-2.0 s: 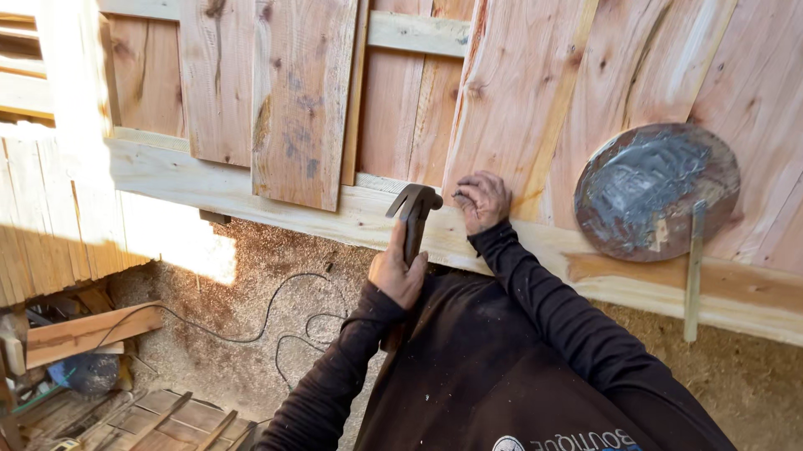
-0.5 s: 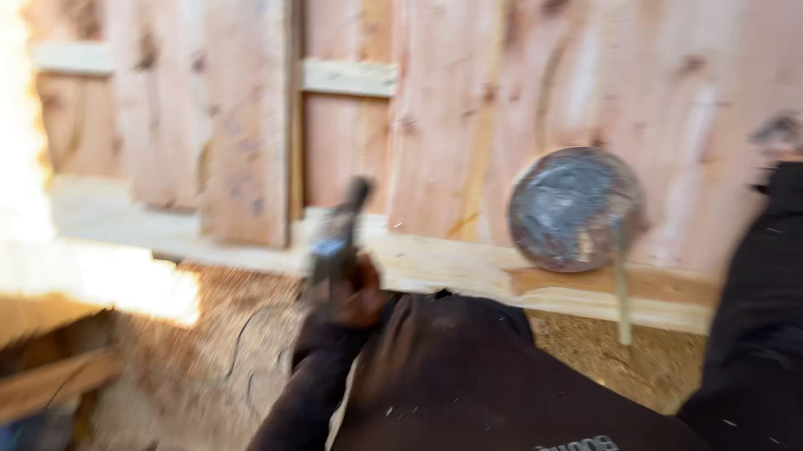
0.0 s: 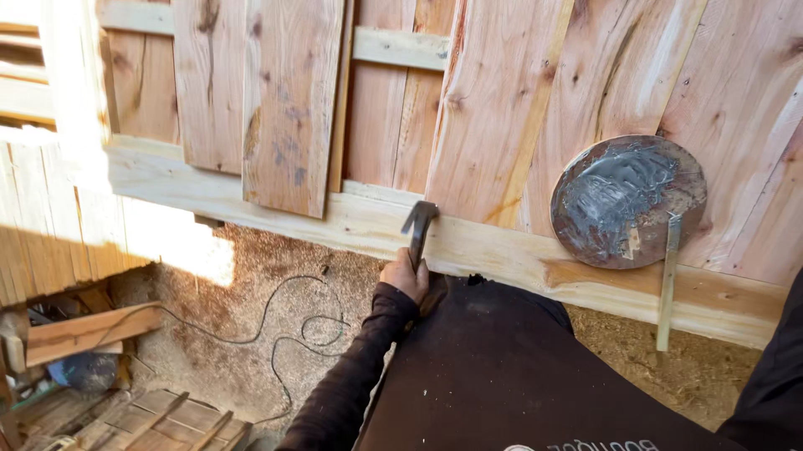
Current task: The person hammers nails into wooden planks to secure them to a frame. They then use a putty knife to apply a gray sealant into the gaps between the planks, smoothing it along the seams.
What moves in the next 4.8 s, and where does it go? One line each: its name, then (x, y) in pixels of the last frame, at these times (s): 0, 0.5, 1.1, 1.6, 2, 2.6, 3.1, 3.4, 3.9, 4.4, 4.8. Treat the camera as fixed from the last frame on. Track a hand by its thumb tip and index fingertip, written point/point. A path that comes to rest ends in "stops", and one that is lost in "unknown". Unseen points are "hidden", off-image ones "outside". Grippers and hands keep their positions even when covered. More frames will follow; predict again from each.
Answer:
claw hammer: (418, 236) (414, 241) (410, 247) (434, 233) (484, 226) (484, 236) (478, 232) (474, 247) (437, 249) (429, 260) (444, 212)
wooden putty stick: (668, 282) (668, 282) (667, 253) (685, 279) (685, 279) (685, 279) (685, 279) (685, 279) (663, 267) (684, 277) (684, 277)
left hand: (425, 260)/(413, 258) (416, 268)/(407, 261) (403, 272)/(391, 262) (435, 263)/(421, 261) (473, 261)/(469, 217) (478, 269)/(476, 234) (467, 272)/(463, 253) (461, 279)/(459, 256) (432, 276)/(419, 266) (428, 285)/(414, 279) (456, 233)/(444, 233)

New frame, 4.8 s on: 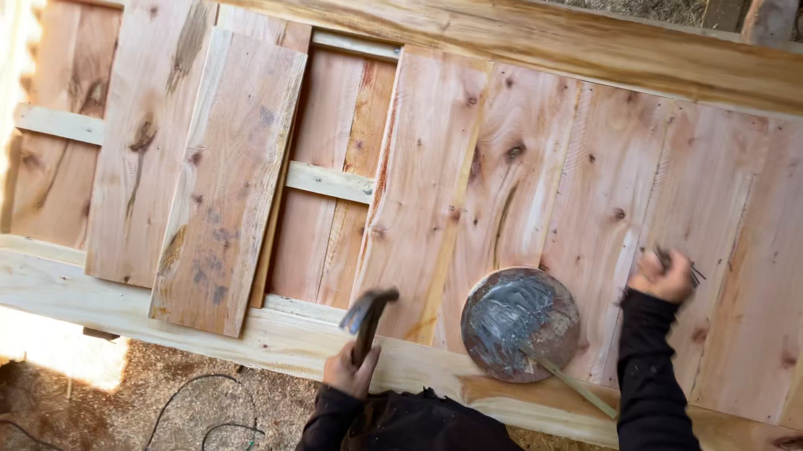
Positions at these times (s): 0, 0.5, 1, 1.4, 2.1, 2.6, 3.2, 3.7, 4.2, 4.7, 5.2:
claw hammer: (368, 323) (347, 123) (375, 80) (391, 81) (391, 57) (379, 102) (366, 27) (387, 85) (363, 214) (370, 215) (369, 205)
small steel nail: (660, 256) (439, 61) (417, 57) hidden hidden hidden hidden hidden hidden hidden hidden
small steel nail: hidden hidden hidden hidden hidden hidden hidden hidden (675, 319) (581, 197) (484, 72)
left hand: (378, 345)/(368, 344) (368, 156)/(359, 141) (377, 114)/(362, 113) (380, 122)/(367, 112) (377, 102)/(364, 95) (384, 102)/(373, 97) (376, 83)/(369, 83) (387, 135)/(376, 140) (362, 243)/(340, 248) (371, 240)/(353, 247) (367, 232)/(354, 233)
right hand: (654, 254)/(658, 248) (447, 60)/(449, 56) (423, 65)/(426, 56) (431, 79)/(426, 67) (447, 74)/(444, 53) (451, 86)/(448, 62) (453, 80)/(452, 52) (442, 61)/(442, 29) (670, 299)/(676, 303) (638, 246)/(647, 239) (486, 70)/(490, 65)

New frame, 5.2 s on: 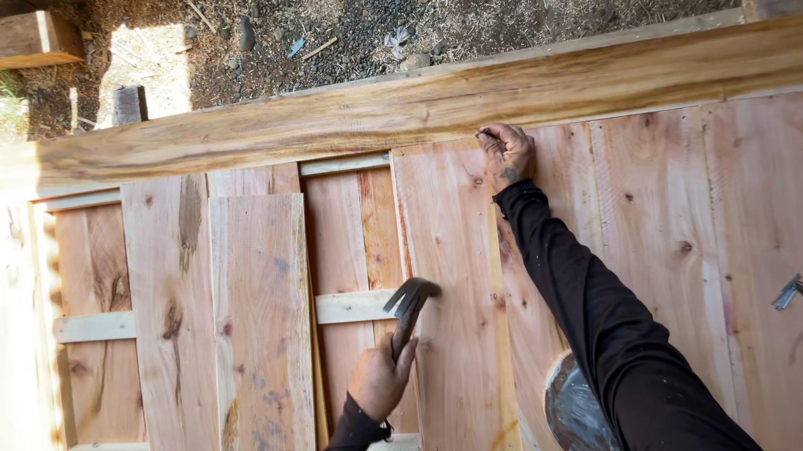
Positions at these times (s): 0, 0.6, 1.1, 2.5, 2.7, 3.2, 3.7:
claw hammer: (408, 313) (460, 188) (451, 162) (453, 155) (447, 244) (463, 357) (463, 357)
wooden plank with gray smudges: (263, 328) (263, 328) (263, 328) (263, 328) (263, 328) (283, 309) (314, 316)
left hand: (415, 339)/(401, 342) (436, 216)/(429, 199) (438, 202)/(422, 195) (455, 193)/(441, 200) (467, 261)/(461, 279) (287, 380)/(275, 381) (270, 385)/(254, 381)
right hand: (480, 132)/(483, 126) (486, 147)/(478, 143) (482, 151)/(479, 145) (520, 116)/(525, 98) (516, 98)/(517, 88) (369, 308)/(373, 312) (306, 325)/(337, 342)

